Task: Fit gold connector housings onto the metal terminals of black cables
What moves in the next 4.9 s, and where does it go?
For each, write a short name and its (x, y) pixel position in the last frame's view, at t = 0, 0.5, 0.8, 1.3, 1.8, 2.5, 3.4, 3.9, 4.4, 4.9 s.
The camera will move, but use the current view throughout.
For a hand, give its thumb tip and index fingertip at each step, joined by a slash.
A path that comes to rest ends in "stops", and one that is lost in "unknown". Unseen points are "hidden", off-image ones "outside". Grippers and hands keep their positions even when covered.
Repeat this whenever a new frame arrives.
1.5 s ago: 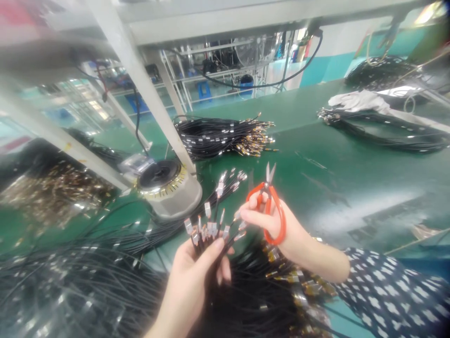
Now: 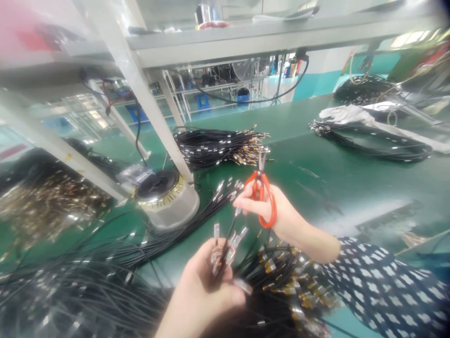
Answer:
red-handled scissors: (262, 191) (271, 212) (268, 215) (275, 234) (275, 245) (272, 248) (272, 237) (271, 219) (257, 212) (275, 212)
bunch of black cables with silver plugs: (222, 261) (191, 250) (193, 252) (195, 243) (195, 243) (193, 244) (195, 246) (208, 249) (206, 249) (217, 254)
left hand: (253, 292)/(236, 251) (218, 237)/(218, 228) (226, 245)/(223, 238) (226, 236)/(228, 239) (222, 233)/(222, 244) (221, 233)/(219, 241) (224, 241)/(222, 243) (237, 248)/(232, 238) (227, 243)/(223, 240) (237, 244)/(239, 238)
right hand: (233, 202)/(248, 199) (241, 232)/(255, 224) (244, 243)/(258, 237) (256, 241)/(274, 239) (264, 253)/(281, 248) (256, 260)/(276, 256) (255, 248)/(274, 246) (245, 240)/(256, 230) (231, 231)/(245, 224) (264, 227)/(283, 219)

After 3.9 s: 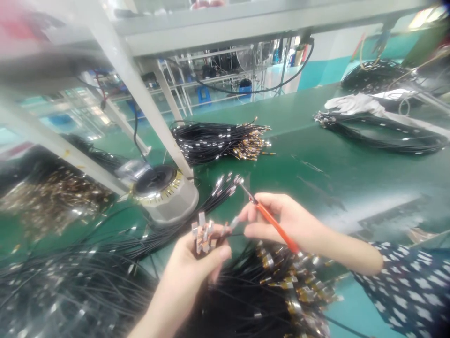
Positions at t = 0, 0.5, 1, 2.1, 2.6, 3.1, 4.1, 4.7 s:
red-handled scissors: (267, 215) (252, 208) (271, 208) (291, 234) (258, 205) (239, 209) (243, 208) (248, 212)
bunch of black cables with silver plugs: (203, 244) (202, 244) (214, 249) (228, 263) (216, 252) (209, 248) (212, 249) (216, 251)
left hand: (233, 244)/(229, 234) (222, 239)/(219, 235) (234, 239)/(237, 233) (247, 259)/(254, 261) (233, 256)/(233, 248) (226, 246)/(228, 251) (225, 237)/(226, 248) (226, 242)/(224, 252)
right hand: (240, 236)/(252, 226) (227, 227)/(241, 220) (261, 223)/(281, 214) (284, 239)/(304, 233) (243, 231)/(251, 221) (225, 239)/(235, 226) (228, 230)/(234, 218) (240, 239)/(240, 221)

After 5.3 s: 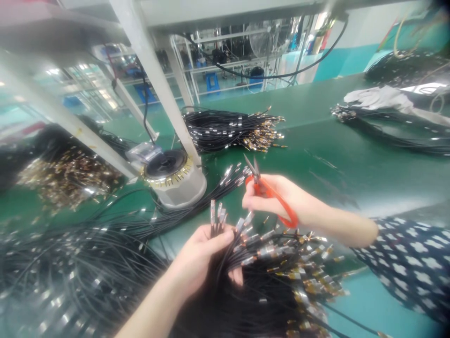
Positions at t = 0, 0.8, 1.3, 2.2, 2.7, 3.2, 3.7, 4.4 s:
red-handled scissors: (266, 192) (245, 193) (234, 197) (274, 184) (290, 191) stops
bunch of black cables with silver plugs: (229, 241) (226, 245) (230, 249) (233, 245) (197, 223) (40, 271) (129, 242) (155, 221)
left hand: (235, 231)/(241, 249) (239, 233)/(245, 243) (241, 237)/(247, 250) (245, 280)/(245, 239) (209, 220)/(213, 218) (113, 250)/(106, 253) (169, 229)/(172, 238) (179, 216)/(187, 233)
right hand: (241, 213)/(251, 203) (222, 216)/(232, 204) (217, 228)/(226, 208) (266, 193)/(270, 185) (217, 212)/(214, 201) (193, 206)/(193, 211) (158, 260)/(175, 272) (189, 156)/(191, 157)

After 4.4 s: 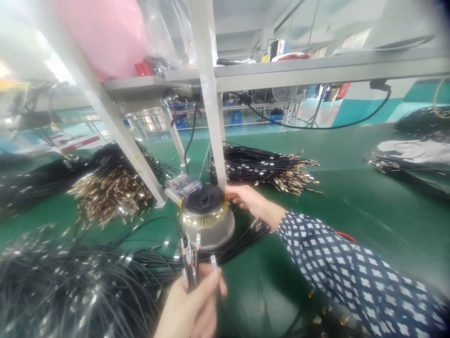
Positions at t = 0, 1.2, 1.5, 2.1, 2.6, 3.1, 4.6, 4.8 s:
bunch of black cables with silver plugs: (193, 269) (193, 280) (196, 289) (199, 294) (200, 293) (193, 292) (201, 292) (203, 294)
small gold piece: hidden (230, 261) (230, 279) (231, 289) stops
left hand: (219, 269)/(224, 293) (227, 280)/(221, 270) (232, 290)/(223, 276) (237, 295)/(230, 284) (236, 296)/(230, 280) (225, 286)/(226, 283) (234, 296)/(234, 318) (238, 299)/(237, 310)
right hand: (225, 191)/(225, 191) (231, 264)/(237, 268) (229, 288)/(241, 290) (232, 290)/(242, 293) (235, 287)/(242, 291) (233, 287)/(241, 297) (224, 286)/(229, 283) (228, 286)/(232, 293)

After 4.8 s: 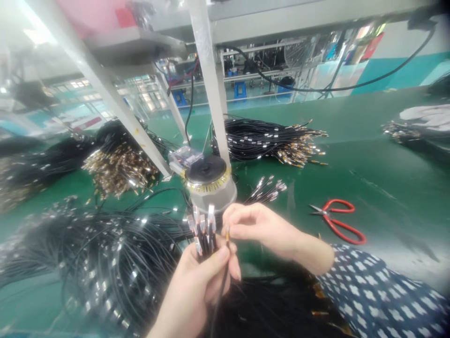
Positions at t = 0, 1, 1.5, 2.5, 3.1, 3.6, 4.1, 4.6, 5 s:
bunch of black cables with silver plugs: (205, 240) (207, 237) (206, 237) (219, 236) (223, 237) (206, 239) (212, 240) stops
small gold piece: (228, 237) (230, 233) (227, 232) (241, 229) hidden hidden hidden hidden hidden
small gold piece: hidden hidden hidden hidden hidden hidden (247, 223) (237, 232) (237, 233)
left hand: (235, 244)/(234, 253) (236, 240)/(228, 247) (234, 238)/(229, 248) (246, 241)/(239, 240) (241, 239)/(244, 241) (230, 234)/(227, 237) (239, 240)/(229, 233) (242, 244)/(230, 228) (242, 245)/(232, 236)
right hand: (225, 233)/(229, 239) (229, 230)/(234, 235) (234, 221)/(232, 233) (242, 215)/(240, 222) (255, 208)/(247, 206) (246, 228)/(250, 237) (247, 224)/(253, 211) (237, 236)/(249, 224) (236, 234)/(249, 226)

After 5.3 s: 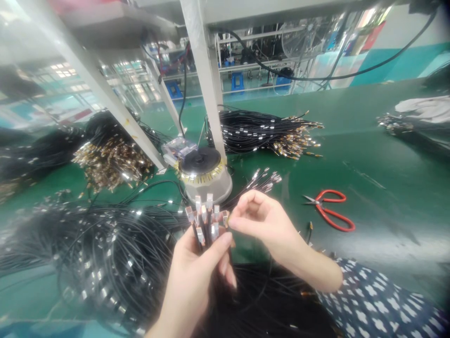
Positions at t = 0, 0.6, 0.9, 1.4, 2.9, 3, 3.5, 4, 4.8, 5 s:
bunch of black cables with silver plugs: (207, 231) (201, 227) (204, 229) (208, 226) (211, 227) (208, 225) (201, 223) (193, 221) stops
left hand: (234, 232)/(224, 231) (228, 221)/(226, 221) (234, 231)/(223, 239) (232, 228)/(232, 238) (236, 229)/(233, 228) (230, 226)/(227, 223) (229, 224)/(222, 221) (222, 224)/(215, 224) stops
right hand: (229, 222)/(241, 215) (228, 222)/(240, 214) (229, 220)/(240, 211) (228, 219)/(244, 212) (227, 226)/(234, 227) (229, 221)/(233, 226) (218, 209)/(225, 217) (220, 156)/(222, 159) (221, 164)/(224, 160) (224, 160)/(225, 156)

